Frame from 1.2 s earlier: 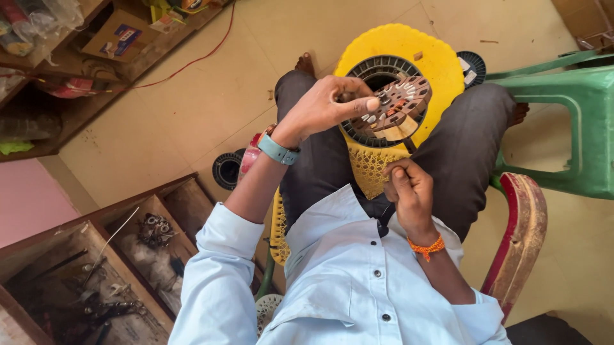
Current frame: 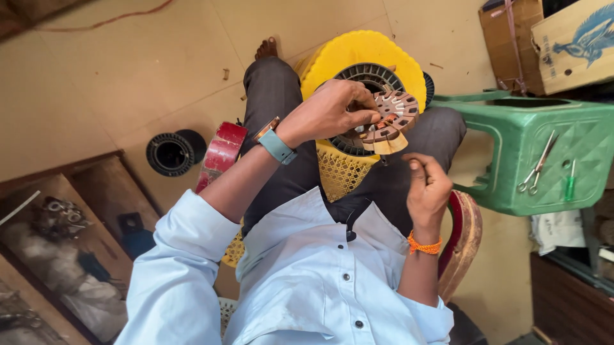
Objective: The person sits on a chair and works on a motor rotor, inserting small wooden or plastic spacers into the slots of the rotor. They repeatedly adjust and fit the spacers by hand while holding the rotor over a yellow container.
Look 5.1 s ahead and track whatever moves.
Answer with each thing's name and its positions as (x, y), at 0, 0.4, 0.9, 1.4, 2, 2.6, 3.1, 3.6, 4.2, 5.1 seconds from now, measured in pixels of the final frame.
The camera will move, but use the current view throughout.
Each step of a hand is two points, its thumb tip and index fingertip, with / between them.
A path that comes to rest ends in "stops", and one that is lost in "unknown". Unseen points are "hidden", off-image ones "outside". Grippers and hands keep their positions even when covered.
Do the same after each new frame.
round slotted metal motor rotor: (384, 117) (379, 117) (393, 127) (394, 130) (380, 119) (381, 119) (376, 118) (376, 118) (377, 118) (381, 119)
left hand: (378, 117)/(373, 108) (367, 173)/(373, 120) (385, 157)/(385, 121) (373, 154)/(385, 130) (386, 157)/(393, 125) (384, 163)/(383, 124) (384, 153)/(381, 135) (377, 155)/(378, 129) (346, 171)/(345, 139) (384, 148)/(381, 124)
right hand: (415, 159)/(408, 159) (428, 155)/(424, 155) (416, 170)/(415, 161) (413, 174)/(413, 166) (407, 167)/(402, 167) (407, 164)/(401, 165) (404, 162)/(398, 163) (402, 162)/(397, 162) (409, 165)/(401, 166) (440, 156)/(432, 152)

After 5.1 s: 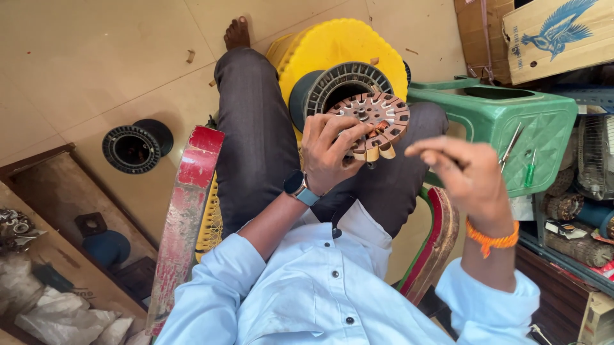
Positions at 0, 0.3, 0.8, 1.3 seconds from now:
right hand: (424, 157)/(416, 153) (408, 129)/(394, 132) (410, 130)/(397, 132) (400, 126)/(393, 126)

